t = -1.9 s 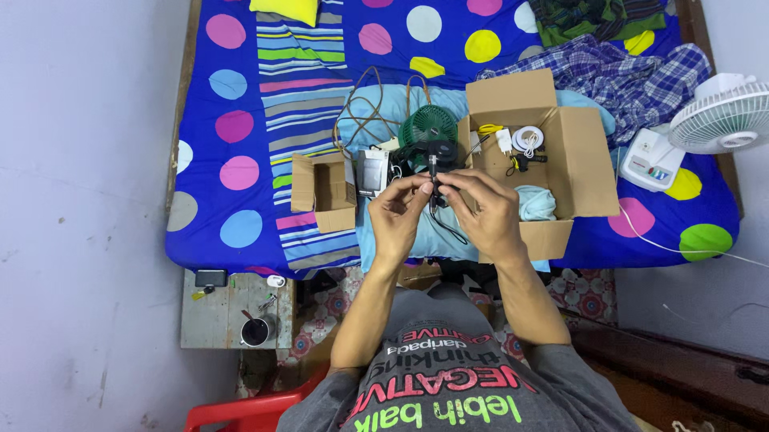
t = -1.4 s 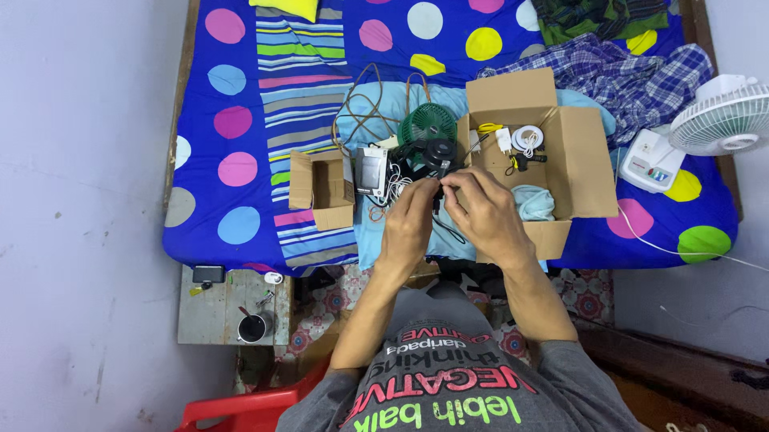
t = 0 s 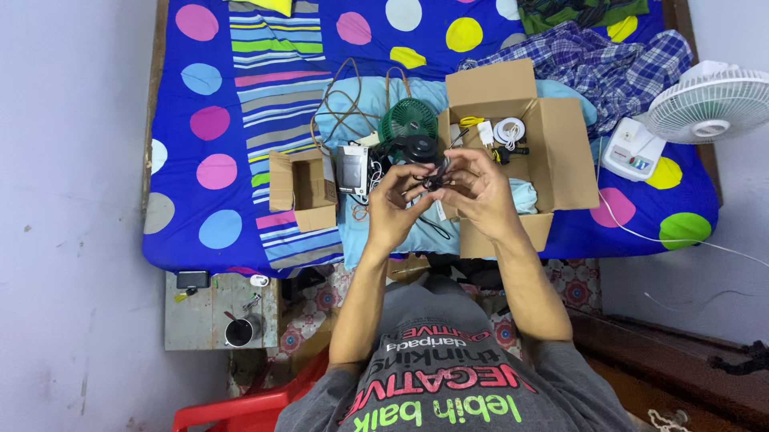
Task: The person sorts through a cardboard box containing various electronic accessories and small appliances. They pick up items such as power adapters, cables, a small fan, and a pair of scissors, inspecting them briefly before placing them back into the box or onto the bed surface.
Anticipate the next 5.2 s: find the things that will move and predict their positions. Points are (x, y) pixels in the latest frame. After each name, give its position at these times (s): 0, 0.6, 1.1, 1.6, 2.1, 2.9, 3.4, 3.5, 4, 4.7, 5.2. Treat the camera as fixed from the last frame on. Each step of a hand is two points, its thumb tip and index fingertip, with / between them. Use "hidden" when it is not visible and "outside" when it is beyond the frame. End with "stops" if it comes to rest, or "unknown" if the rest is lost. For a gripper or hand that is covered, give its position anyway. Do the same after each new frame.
black USB cable: (433, 181) (421, 164) (402, 158) (392, 155) (368, 174) (376, 170) (384, 169) (384, 171) (377, 173) hidden hidden
small black and yellow accessory: (509, 152) (509, 152) (509, 152) (509, 152) (509, 152) (509, 152) (509, 152) (509, 152) (509, 152) (509, 152) (492, 96)
left hand: (436, 195)/(425, 169) (410, 172)/(413, 163) (363, 146)/(371, 159) (352, 153)/(356, 158) (358, 173)/(353, 150) (366, 174)/(356, 161) (343, 167)/(335, 155) (339, 164)/(332, 153) (352, 158)/(345, 146) (416, 115)/(414, 104) (385, 122)/(381, 114)
right hand: (438, 194)/(448, 158) (441, 158)/(435, 148) (419, 160)/(415, 158) (408, 128)/(404, 124) (367, 180)/(363, 168) (383, 167)/(379, 163) (386, 170)/(382, 162) (384, 170)/(380, 162) (368, 185)/(366, 168) (476, 151)/(481, 129) (461, 155)/(465, 131)

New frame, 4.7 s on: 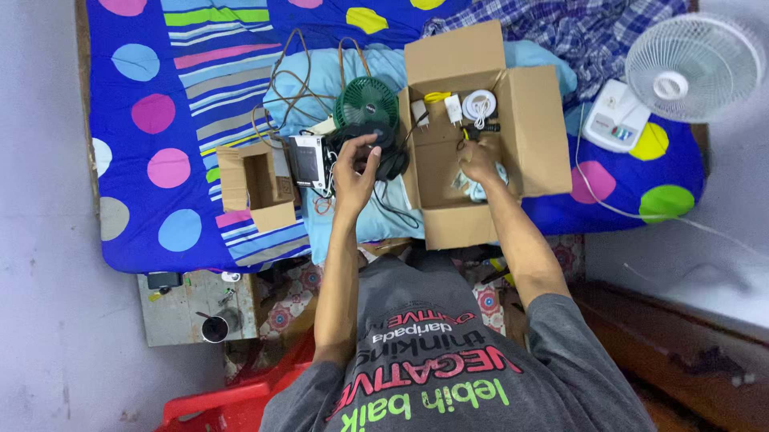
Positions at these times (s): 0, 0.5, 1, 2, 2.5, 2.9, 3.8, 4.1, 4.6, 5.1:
small black and yellow accessory: (473, 132) (461, 140) (383, 170) (353, 163) hidden hidden hidden hidden hidden hidden
bundled white cable: (479, 112) (479, 112) (479, 112) (479, 112) (479, 112) (471, 118) (356, 219) (344, 241) (328, 260) (320, 289)
left hand: (377, 150)/(375, 137) (343, 159)/(338, 149) (296, 177)/(292, 167) (346, 176)/(344, 165) (366, 159)/(363, 148) (355, 165)/(352, 155) (368, 217)/(367, 203) (354, 230)/(356, 224) (340, 245)/(348, 238) (336, 271)/(343, 263)
right hand: (457, 158)/(462, 132) (441, 161)/(445, 134) (389, 173)/(391, 158) (432, 164)/(432, 159) (462, 145)/(473, 127) (465, 136)/(467, 126) (380, 218)/(380, 211) (362, 237)/(364, 232) (361, 254)/(365, 246) (347, 274)/(345, 274)

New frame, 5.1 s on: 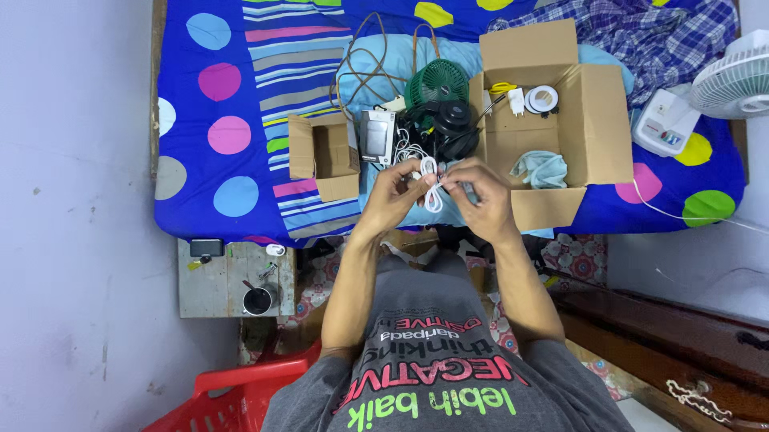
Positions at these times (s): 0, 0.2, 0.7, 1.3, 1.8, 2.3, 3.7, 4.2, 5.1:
bundled white cable: (430, 184) (438, 195) (488, 183) (560, 159) (476, 114) (456, 125) (475, 153) (475, 135) (460, 144)
left hand: (434, 180)/(438, 176) (444, 187)/(442, 188) (482, 176)/(474, 163) (540, 159)/(539, 153) (454, 124)/(448, 118) (449, 133)/(444, 142) (424, 133)/(413, 127) (408, 130)/(397, 123) (410, 134)/(399, 126)
right hand: (446, 183)/(448, 178) (455, 187)/(456, 185) (489, 192)/(497, 181) (552, 168)/(555, 163) (560, 141)/(574, 139) (488, 141)/(488, 124) (464, 160)/(463, 157) (482, 134)/(476, 132) (458, 153)/(462, 142)

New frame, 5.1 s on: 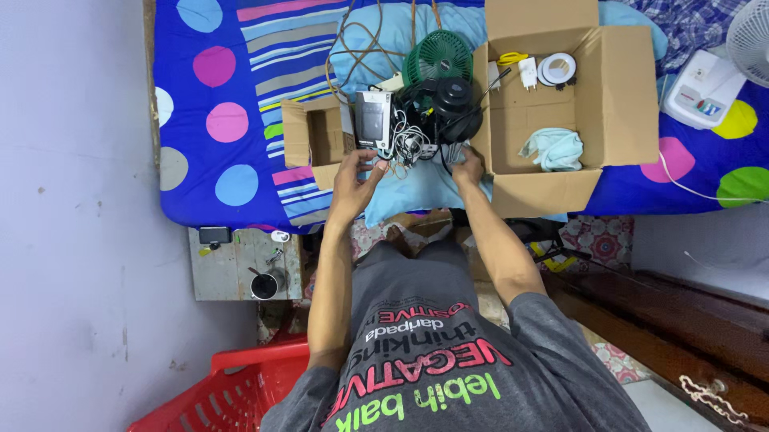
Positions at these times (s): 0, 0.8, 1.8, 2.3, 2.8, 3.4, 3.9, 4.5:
white power adapter: (527, 72) (527, 72) (527, 72) (515, 63) (506, 78) hidden hidden hidden
white power adapter: (494, 74) (494, 74) (494, 74) (494, 74) (494, 74) (479, 79) (481, 95) (499, 104)
left hand: (385, 164)/(376, 153) (411, 149)/(404, 138) (406, 111)/(410, 112) (407, 111)/(411, 110) (400, 121)/(403, 119) (405, 128)/(406, 125) (393, 133)/(394, 129) (369, 142)/(372, 138)
right hand: (455, 160)/(460, 146) (490, 134)/(477, 128) (506, 111)/(509, 79) (492, 99)/(493, 70) (480, 115)/(477, 82) (488, 120)/(478, 88) (472, 112)/(467, 96) (487, 115)/(496, 90)

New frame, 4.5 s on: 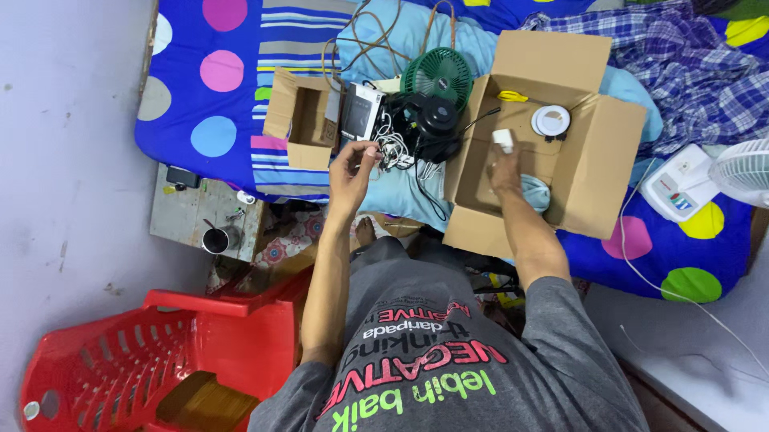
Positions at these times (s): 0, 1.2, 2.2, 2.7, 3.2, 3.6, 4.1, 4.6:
white power adapter: hidden (417, 138) (435, 180) stops
white power adapter: (502, 140) (376, 168) (365, 157) (400, 177) (437, 204) (443, 186) (438, 177) (434, 177)
left hand: (372, 149)/(376, 145) (380, 171)/(388, 163) (367, 167)/(363, 155) (395, 186)/(397, 175) (422, 201)/(414, 187) (404, 183)/(398, 169) (415, 176)/(410, 160) (438, 155)/(434, 139)
right hand: (488, 147)/(503, 126) (422, 164)/(421, 155) (428, 174)/(431, 169) (429, 188)/(427, 185) (432, 194)/(428, 194) (442, 174)/(442, 169) (439, 180)/(430, 178) (522, 156)/(513, 148)

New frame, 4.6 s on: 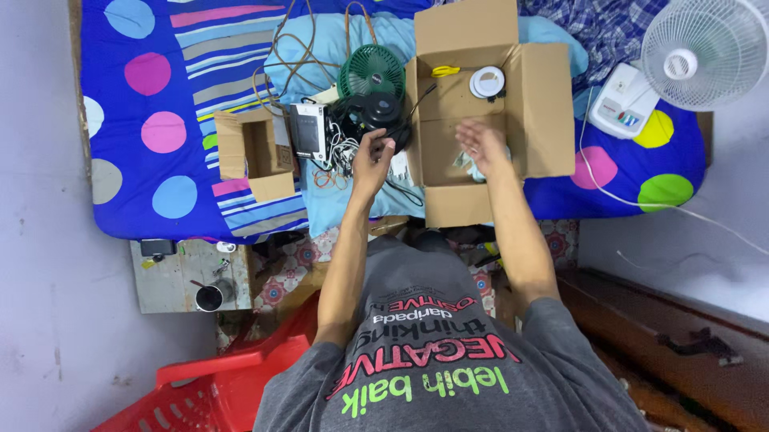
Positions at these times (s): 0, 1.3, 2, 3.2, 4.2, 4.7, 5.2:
round white ring gadget: (487, 82) (474, 76) (452, 111) (326, 185) (322, 190) stops
left hand: (392, 143)/(384, 130) (338, 157)/(331, 148) (298, 162)/(295, 154) (235, 193)/(234, 185) (235, 197)/(234, 191) (249, 194)/(247, 186) (256, 194)/(253, 186)
right hand: (472, 124)/(463, 121) (472, 64)/(474, 69) (459, 114)/(455, 108) (338, 187)/(344, 185) (338, 189)/(346, 187) (344, 184)/(356, 188) (332, 190)/(346, 184)

